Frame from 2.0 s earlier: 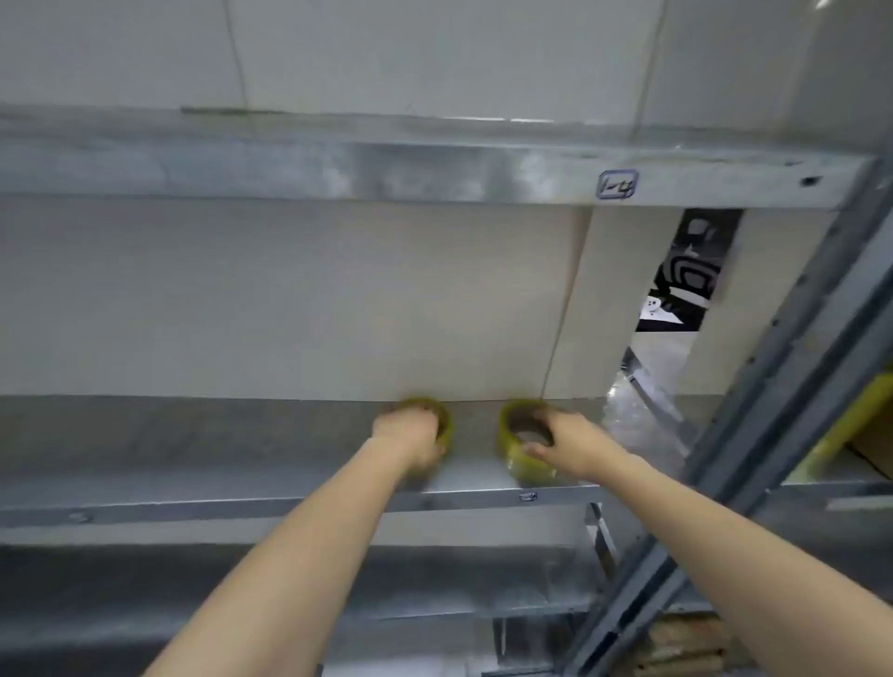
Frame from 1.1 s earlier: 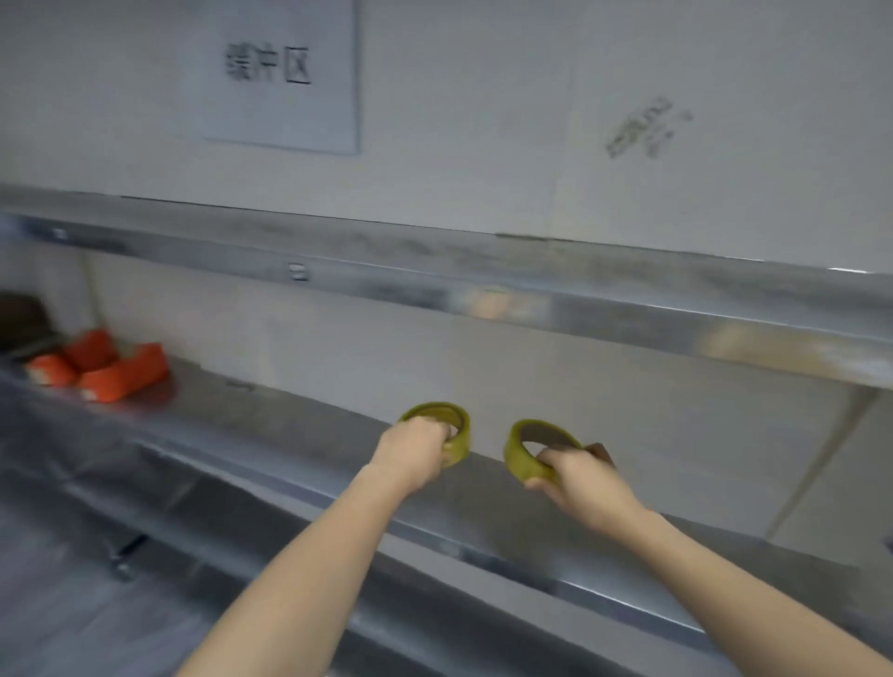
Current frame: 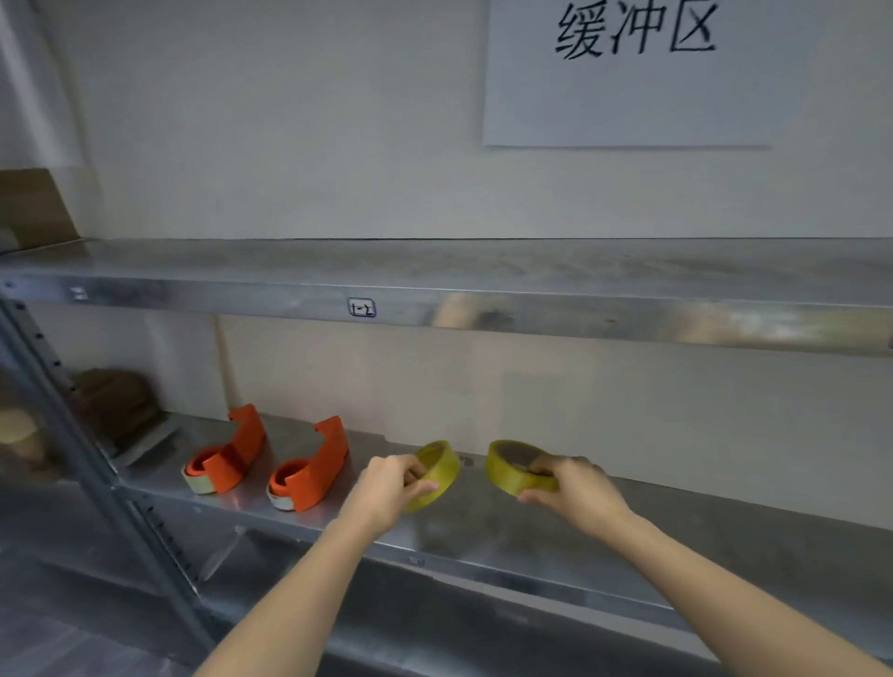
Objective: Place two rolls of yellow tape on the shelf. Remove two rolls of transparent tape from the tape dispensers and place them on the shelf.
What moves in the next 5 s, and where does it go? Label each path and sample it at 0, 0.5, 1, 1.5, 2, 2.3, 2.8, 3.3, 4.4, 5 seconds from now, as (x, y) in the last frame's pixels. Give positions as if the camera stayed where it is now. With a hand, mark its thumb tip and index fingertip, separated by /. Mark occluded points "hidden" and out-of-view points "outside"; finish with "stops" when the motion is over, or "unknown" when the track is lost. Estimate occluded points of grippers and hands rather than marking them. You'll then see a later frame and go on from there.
yellow tape roll: (430, 475) (383, 479) (387, 490) stops
yellow tape roll: (520, 468) (465, 491) (465, 513) stops
pale transparent tape roll: (202, 476) (202, 476) (202, 476) (202, 476) (202, 476) (202, 476) (202, 468) (202, 469) (206, 419) (369, 431)
thin transparent tape roll with printed core: (285, 493) (285, 493) (285, 493) (285, 493) (285, 493) (285, 493) (283, 485) (296, 490) (251, 430) (425, 446)
left hand: (439, 487)/(424, 484) (380, 490)/(382, 477) (382, 514)/(388, 485) (329, 459)/(334, 433) (162, 454)/(193, 400) (139, 472)/(182, 414) (174, 483)/(203, 421) (184, 479)/(214, 428) (190, 441)/(204, 396) (361, 456)/(379, 395)
right hand: (514, 497)/(521, 471) (443, 509)/(461, 490) (435, 534)/(460, 507) (344, 466)/(373, 449) (187, 471)/(248, 431) (194, 479)/(269, 444) (238, 480)/(285, 430) (258, 499)/(293, 438) (211, 447)/(263, 395) (391, 464)/(441, 409)

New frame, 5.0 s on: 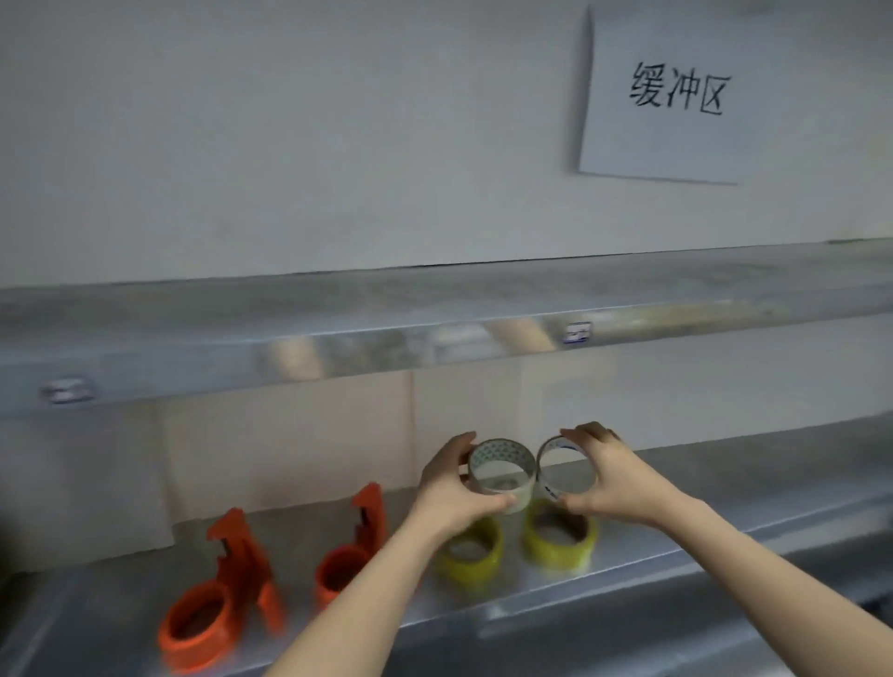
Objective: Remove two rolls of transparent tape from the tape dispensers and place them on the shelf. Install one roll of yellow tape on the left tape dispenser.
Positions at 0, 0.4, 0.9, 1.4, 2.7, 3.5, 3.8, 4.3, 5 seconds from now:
yellow tape roll: (469, 549) (469, 549) (469, 549) (469, 549) (470, 545) (451, 495) (368, 520) (242, 577) (248, 553)
pale transparent tape roll: (501, 475) (656, 463) (674, 483) (670, 495) stops
thin transparent tape roll with printed core: (567, 469) (741, 450) (761, 467) (755, 481) (730, 492) stops
left hand: (516, 503)/(479, 434) (693, 483)/(628, 428) (728, 501)/(663, 466) (710, 494)/(634, 460) (471, 558)/(446, 515) (440, 516)/(438, 501) (342, 542)/(341, 497) outside/(139, 588) (177, 634)/(174, 575)
right hand: (554, 498)/(558, 428) (737, 475)/(732, 398) (766, 489)/(748, 426) (766, 503)/(733, 447) (506, 567)/(497, 513) (471, 517)/(464, 502) (375, 554)/(378, 532) (212, 624)/(223, 602) (211, 595)/(222, 575)

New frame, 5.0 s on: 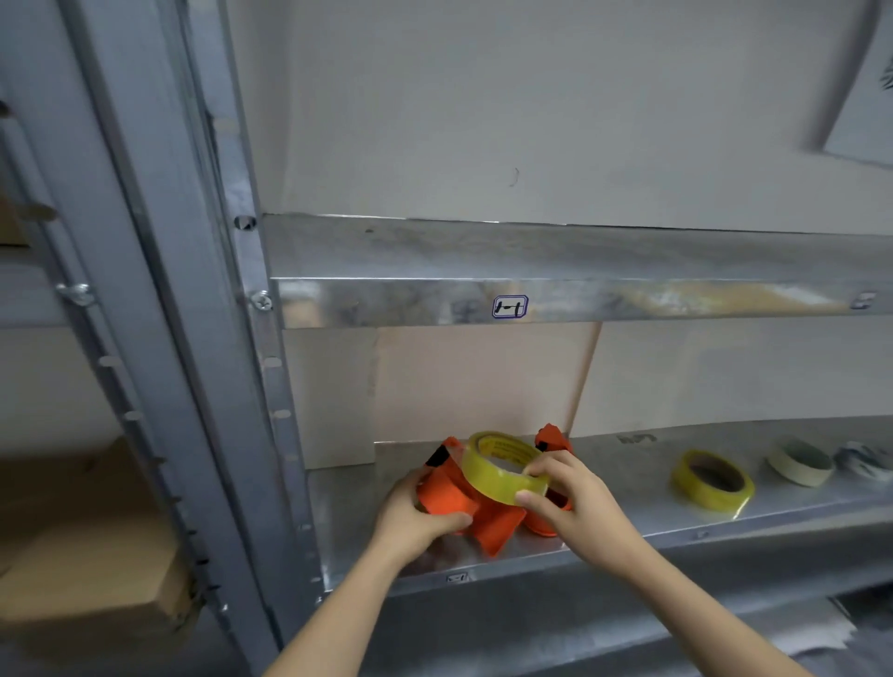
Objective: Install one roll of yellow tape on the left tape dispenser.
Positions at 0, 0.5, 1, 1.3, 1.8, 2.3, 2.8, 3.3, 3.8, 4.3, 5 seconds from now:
yellow tape roll: (504, 468) (510, 452) (538, 455) (534, 445) (518, 460) (533, 484) (520, 489) (514, 542) (527, 499) (571, 485) (559, 465)
orange tape dispenser: (465, 497) (487, 493) (507, 486) (515, 463) (495, 485) (503, 508) (498, 512) (508, 566) (506, 525) (544, 495) (547, 491)
left hand: (474, 524)/(445, 479) (500, 519)/(467, 446) (533, 486)/(489, 421) (501, 455)/(492, 410) (497, 466)/(493, 448) (525, 504)/(512, 470) (512, 521)/(498, 468) (491, 564)/(499, 505) (476, 488)/(513, 464) (568, 459)/(552, 451) (575, 424)/(529, 450)
right hand: (514, 494)/(519, 480) (523, 481)/(530, 479) (552, 476)/(549, 492) (551, 465)/(538, 456) (523, 484)/(510, 479) (540, 508)/(529, 504) (541, 489)/(524, 475) (540, 485)/(542, 478) (557, 452)/(561, 473) (610, 459)/(607, 481) (605, 442)/(618, 457)

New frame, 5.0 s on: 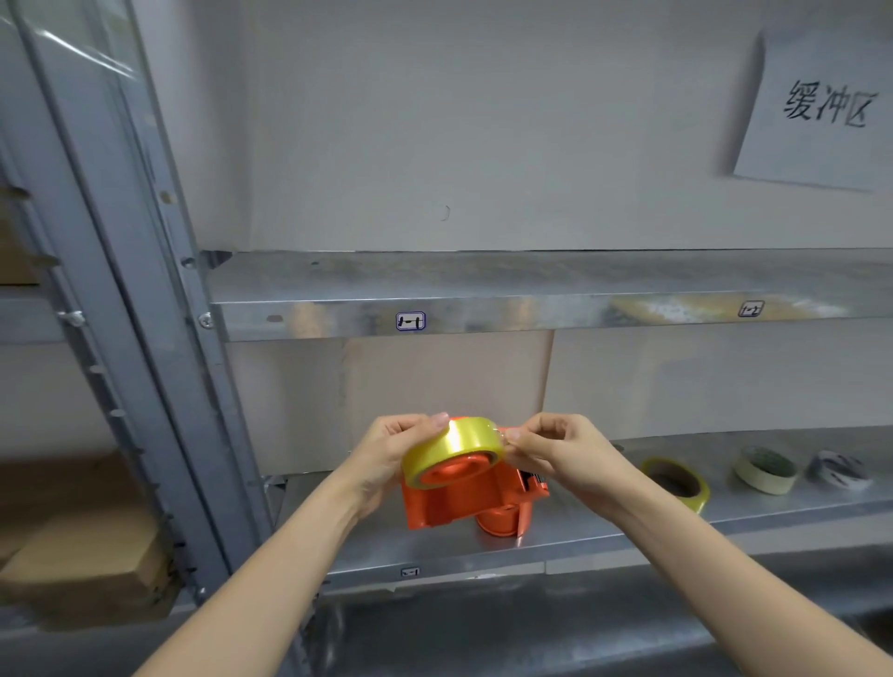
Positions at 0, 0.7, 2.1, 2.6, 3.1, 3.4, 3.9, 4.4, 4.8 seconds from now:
orange tape dispenser: (467, 483) (472, 476) (474, 470) (471, 464) (465, 456) (468, 468) (467, 471) (468, 473) (474, 479)
left hand: (457, 415)/(446, 445) (453, 436)/(440, 449) (452, 431)/(437, 443) (435, 417)/(424, 424) (435, 418)/(433, 429) (438, 421)/(431, 435) (441, 426)/(431, 436) (443, 427)/(432, 440) (450, 430)/(438, 442)
right hand: (504, 436)/(512, 448) (518, 443)/(523, 452) (515, 439)/(510, 430) (530, 434)/(526, 425) (529, 442)/(530, 432) (530, 434)/(525, 427) (530, 442)/(520, 439) (530, 438)/(524, 438) (527, 451)/(521, 446)

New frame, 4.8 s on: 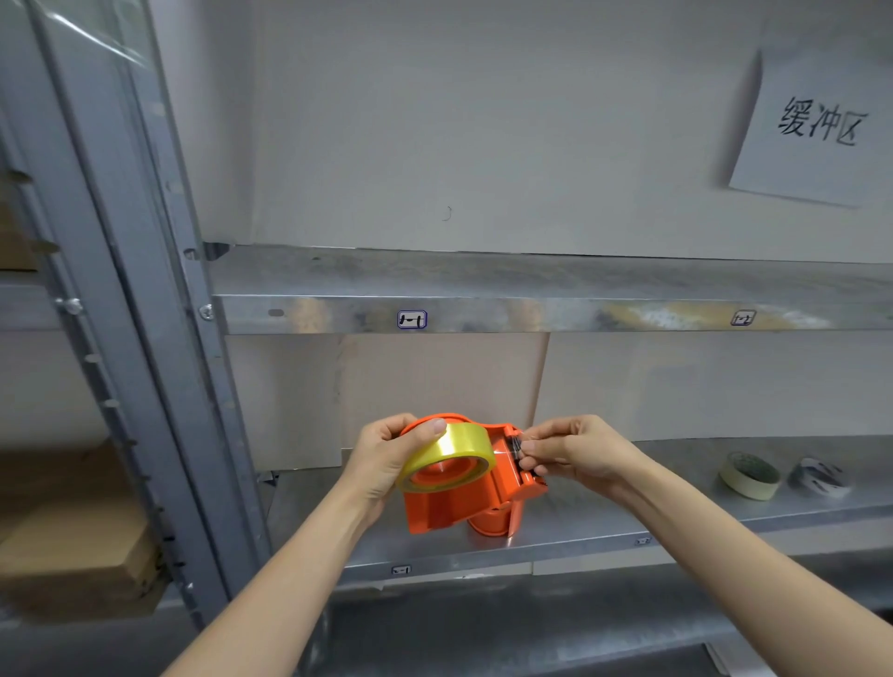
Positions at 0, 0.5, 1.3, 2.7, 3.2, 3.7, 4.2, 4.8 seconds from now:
yellow tape roll: (446, 456) (449, 459) (451, 460) (447, 496) (447, 515) (452, 523) (456, 531) (460, 524)
orange tape dispenser: (470, 477) (473, 480) (471, 480) (474, 519) (476, 536) (481, 539) (482, 539) (484, 517)
left hand: (448, 428)/(435, 440) (449, 430)/(440, 442) (454, 433)/(439, 443) (449, 457)/(446, 482) (442, 479)/(421, 494) (459, 516)/(444, 510) (458, 544)/(439, 526) (464, 535)/(443, 520)
right hand: (522, 451)/(516, 446) (521, 449)/(519, 451) (532, 465)/(528, 463) (527, 472)/(524, 480) (526, 488)/(522, 494) (536, 509)/(532, 515) (543, 512)/(549, 521) (543, 481)/(543, 493)

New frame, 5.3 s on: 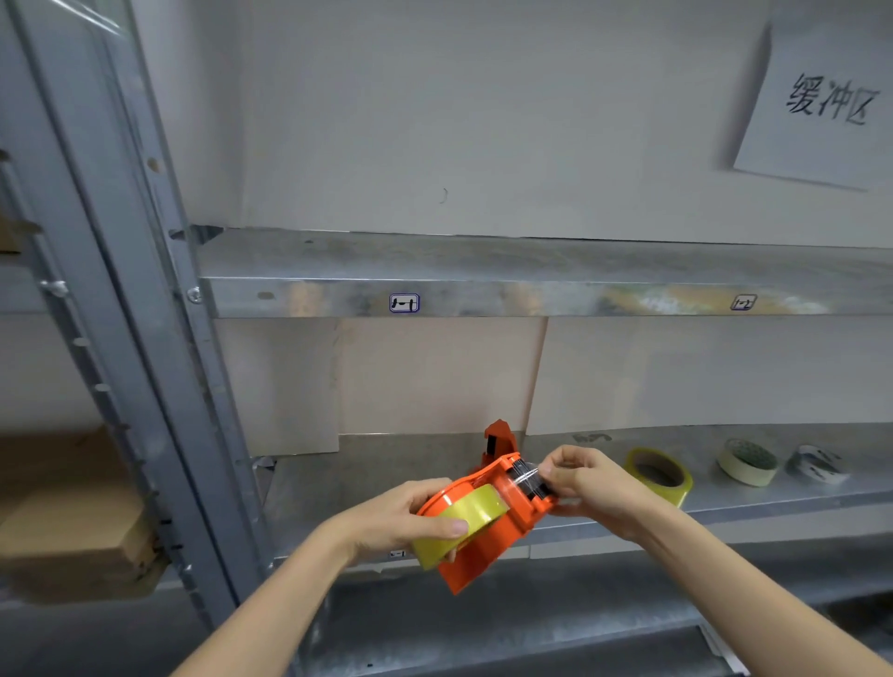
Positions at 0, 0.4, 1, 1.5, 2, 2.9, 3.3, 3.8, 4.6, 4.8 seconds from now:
yellow tape roll: (459, 525) (465, 520) (466, 517) (463, 509) (460, 511) (452, 507) stops
orange tape dispenser: (481, 522) (487, 518) (488, 506) (485, 502) (482, 504) (477, 509) (478, 518) (470, 520) (474, 507) (477, 517)
left hand: (473, 522)/(478, 506) (489, 536)/(483, 529) (486, 547)/(482, 527) (484, 534)/(478, 521) (481, 504)/(475, 517) (479, 503)/(468, 519) (476, 527)/(471, 521) (470, 537)/(470, 523) (460, 533)/(465, 513) (463, 543)/(469, 520)
right hand: (539, 470)/(540, 476) (542, 463)/(546, 475) (550, 440)/(549, 453) (547, 438)/(548, 446) (544, 444)/(542, 449) (545, 426)/(544, 433) (546, 445)/(528, 446) (538, 445)/(531, 441) (541, 442)/(536, 448) (543, 435)/(533, 443)

